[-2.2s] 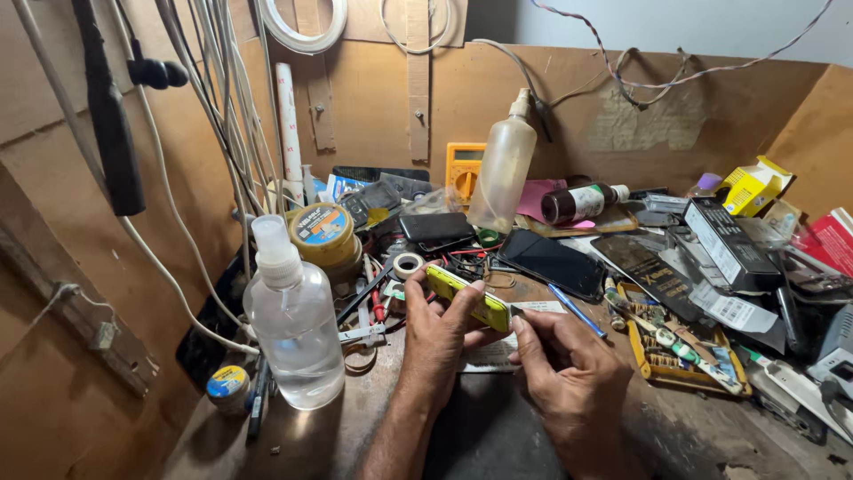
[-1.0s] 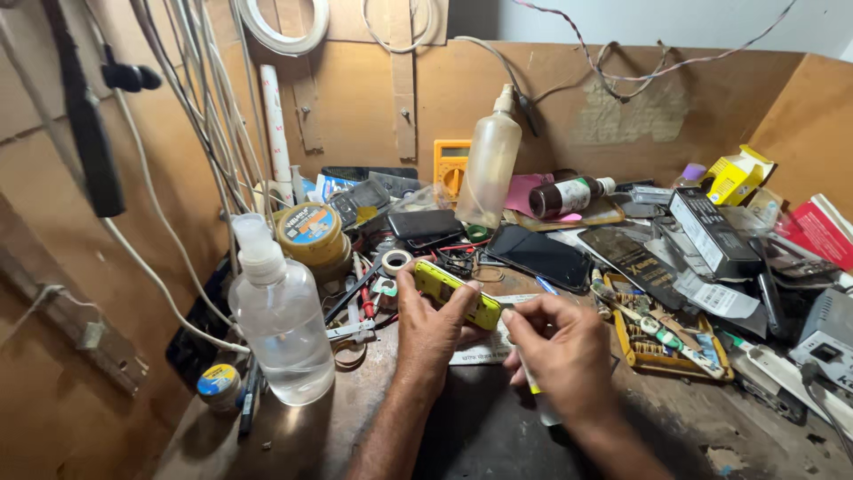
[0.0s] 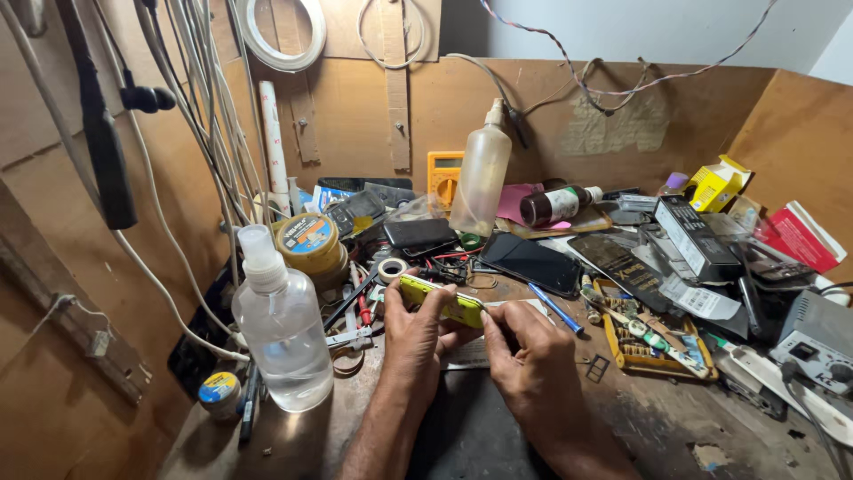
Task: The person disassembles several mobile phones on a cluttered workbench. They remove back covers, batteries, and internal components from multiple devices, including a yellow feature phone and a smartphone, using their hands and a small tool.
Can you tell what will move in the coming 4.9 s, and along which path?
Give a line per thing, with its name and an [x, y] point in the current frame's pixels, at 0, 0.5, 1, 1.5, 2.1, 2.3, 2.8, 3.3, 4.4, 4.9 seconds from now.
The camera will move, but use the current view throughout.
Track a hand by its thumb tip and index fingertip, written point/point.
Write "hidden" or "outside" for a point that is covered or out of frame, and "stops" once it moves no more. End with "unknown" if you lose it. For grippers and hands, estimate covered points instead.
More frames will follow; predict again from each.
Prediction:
feature phone body with keypad and circuit board: [441, 295] [444, 302] [455, 291] [473, 298] [468, 296] [470, 296] [472, 295] [473, 294] [474, 293] [465, 289]
yellow phone back housing: [443, 303] [447, 300] [463, 293] [478, 286] [476, 287] [478, 287] [480, 284] [481, 284] [487, 287] [474, 289]
flat metal pry tool: [496, 316] [513, 321] [531, 352] [525, 313] [507, 303] [507, 306] [508, 305] [508, 305] [520, 315] [515, 314]
left hand: [449, 291]/[415, 269] [445, 295]/[412, 264] [457, 276]/[455, 265] [472, 270]/[464, 264] [462, 266]/[456, 268] [464, 266]/[457, 267] [466, 265]/[460, 266] [466, 265]/[461, 268] [476, 270]/[445, 270] [470, 271]/[444, 254]
right hand: [484, 322]/[489, 317] [510, 318]/[508, 313] [525, 306]/[523, 304] [524, 309]/[524, 301] [507, 315]/[506, 301] [504, 317]/[504, 303] [506, 314]/[508, 300] [507, 310]/[509, 305] [521, 321]/[524, 309] [516, 319]/[515, 303]

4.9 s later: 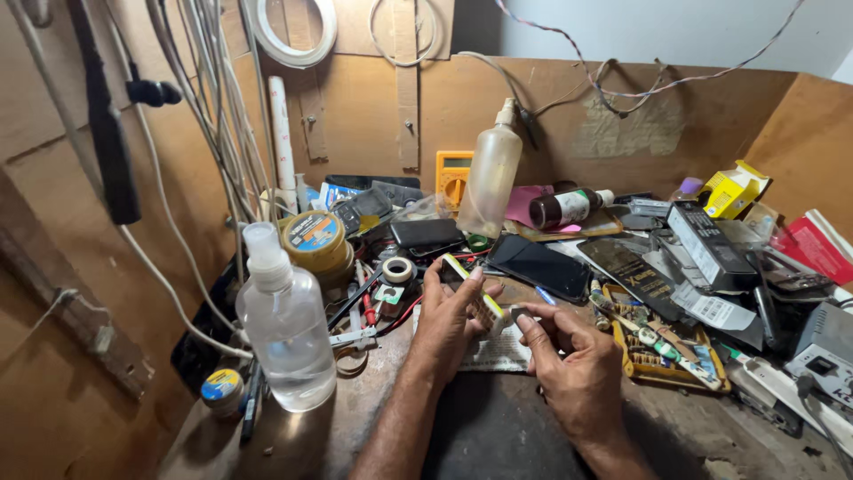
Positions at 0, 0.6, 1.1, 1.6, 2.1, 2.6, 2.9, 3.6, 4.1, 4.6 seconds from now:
feature phone body with keypad and circuit board: [471, 291] [475, 293] [477, 294] [478, 294] [477, 293] [479, 295] [481, 296] stops
yellow phone back housing: [480, 291] [483, 288] [485, 290] [484, 288] [484, 285] [490, 295] [490, 294] [497, 296] stops
flat metal pry tool: [521, 317] [518, 318] [517, 321] [531, 338] [517, 322] [534, 343] [532, 336] [523, 307] stops
left hand: [476, 272]/[451, 255] [481, 273]/[457, 253] [485, 273]/[459, 251] [487, 274]/[463, 247] [490, 274]/[462, 248] [474, 268]/[461, 256] [472, 270]/[459, 259] [480, 269]/[471, 259] stops
right hand: [521, 323]/[521, 307] [518, 321]/[520, 306] [515, 320]/[515, 322] [516, 322]/[516, 328] [513, 325]/[512, 313] [517, 319]/[513, 319] [518, 316]/[513, 317] [514, 299]/[513, 296] stops

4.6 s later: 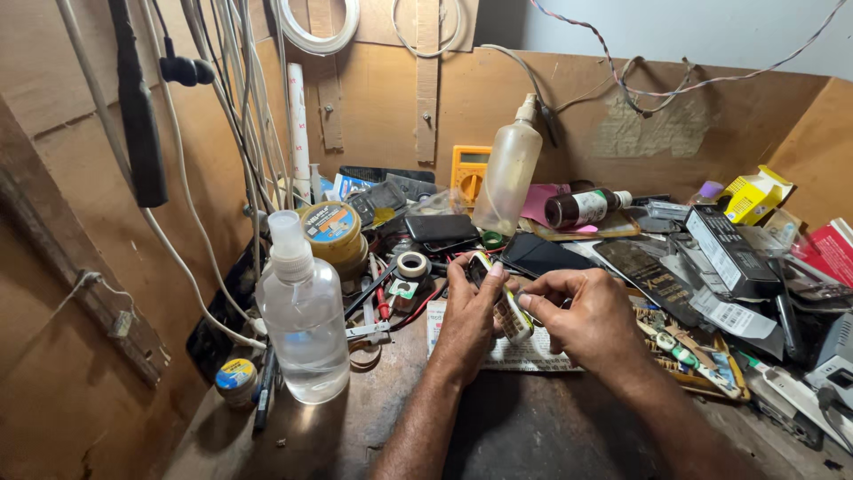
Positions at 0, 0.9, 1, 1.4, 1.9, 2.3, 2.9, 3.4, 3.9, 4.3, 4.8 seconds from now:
feature phone body with keypad and circuit board: [497, 296] [491, 292] [493, 293] [490, 290] [494, 304] [488, 307] [488, 311] [487, 310] [493, 306] [496, 293] [491, 276]
yellow phone back housing: [508, 296] [498, 285] [500, 285] [498, 290] [496, 303] [489, 307] [490, 311] [488, 308] [495, 305] [497, 292] [494, 275]
flat metal pry tool: [530, 307] [552, 312] [554, 312] [564, 314] [544, 339] [545, 332] [545, 332] hidden hidden hidden hidden
left hand: [495, 268]/[483, 256] [495, 268]/[481, 256] [495, 268]/[482, 256] [479, 266]/[476, 254] [469, 271]/[487, 254] [459, 272]/[477, 251] [464, 274]/[483, 252] [460, 278]/[472, 254] [474, 292]/[481, 264] [478, 284]/[483, 254] [472, 256]/[484, 233]
right hand: [523, 299]/[521, 296] [517, 309]/[511, 295] [518, 308]/[513, 296] [526, 303]/[533, 295] [501, 328]/[520, 308] [543, 311]/[547, 289] [528, 325]/[535, 308] [483, 360]/[512, 313] [489, 353]/[518, 321] [492, 337]/[521, 307] [487, 327]/[513, 293]

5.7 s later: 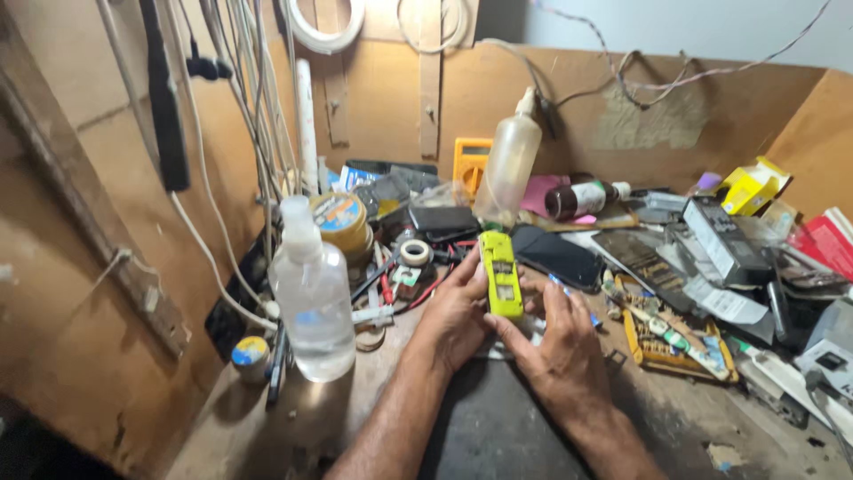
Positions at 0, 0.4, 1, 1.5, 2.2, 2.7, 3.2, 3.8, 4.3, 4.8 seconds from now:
yellow phone back housing: [501, 275] [499, 278] [503, 279] [504, 279] [506, 272] [512, 273] [514, 274] stops
left hand: [487, 267]/[493, 238] [483, 270]/[489, 240] [485, 271]/[490, 240] [486, 270]/[492, 244] [495, 273]/[490, 246] [501, 276]/[486, 246] [512, 290]/[478, 243] [515, 296]/[484, 243] [509, 298]/[481, 246] [498, 298]/[497, 251]
right hand: [490, 323]/[525, 293] [492, 322]/[526, 295] [492, 322]/[525, 300] [495, 320]/[533, 299] [508, 309]/[525, 296] [530, 301]/[529, 286] [536, 304]/[533, 288] [536, 308]/[532, 287] [536, 302]/[535, 290] [542, 300]/[539, 291]

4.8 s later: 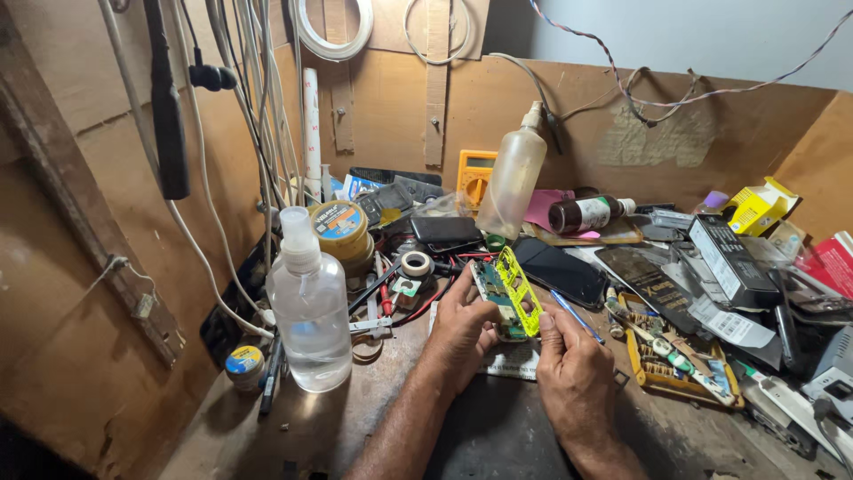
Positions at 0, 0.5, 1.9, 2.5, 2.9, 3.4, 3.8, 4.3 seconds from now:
yellow phone back housing: [520, 291] [521, 290] [523, 290] [525, 289] [535, 294] [541, 294] [552, 291] [576, 289]
left hand: [499, 311]/[499, 264] [500, 311]/[495, 262] [492, 300]/[495, 265] [489, 295]/[496, 274] [500, 309]/[497, 273] [500, 307]/[496, 273] [471, 278]/[503, 280] [493, 295]/[496, 279]
right hand: [543, 315]/[540, 306] [545, 315]/[543, 307] [551, 316]/[548, 303] [551, 314]/[552, 302] [553, 317]/[557, 307] [568, 318]/[568, 313] [578, 317]/[578, 311] [618, 310]/[607, 306]

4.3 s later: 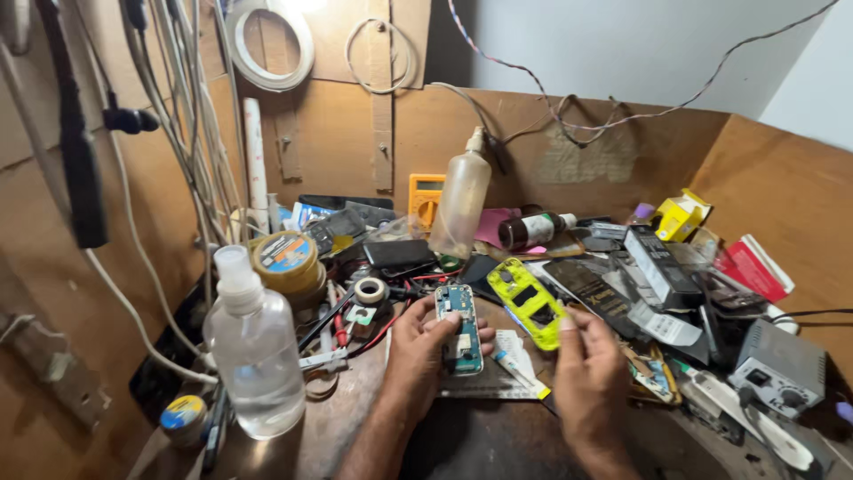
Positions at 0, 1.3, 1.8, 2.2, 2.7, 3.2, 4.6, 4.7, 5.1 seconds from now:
feature phone body with keypad and circuit board: [460, 329] [452, 309] [455, 312] [461, 317] [456, 319] [454, 321] [460, 318] stops
yellow phone back housing: [529, 303] [632, 320] stops
flat metal pry tool: [517, 372] [515, 360] [508, 326] [493, 326] [485, 325] [487, 334] [493, 331] stops
left hand: [452, 314]/[454, 297] [449, 310]/[442, 286] [454, 315]/[449, 286] [458, 321]/[427, 274] [452, 323]/[431, 273] [453, 317]/[433, 276] [479, 348]/[442, 276] stops
right hand: [570, 318]/[560, 316] [508, 366]/[528, 353] [502, 326]/[502, 310] [491, 326]/[495, 307] [485, 327]/[489, 315] [485, 330]/[483, 323] [491, 331]/[485, 321] [492, 327]/[488, 317] [487, 318]/[485, 308]

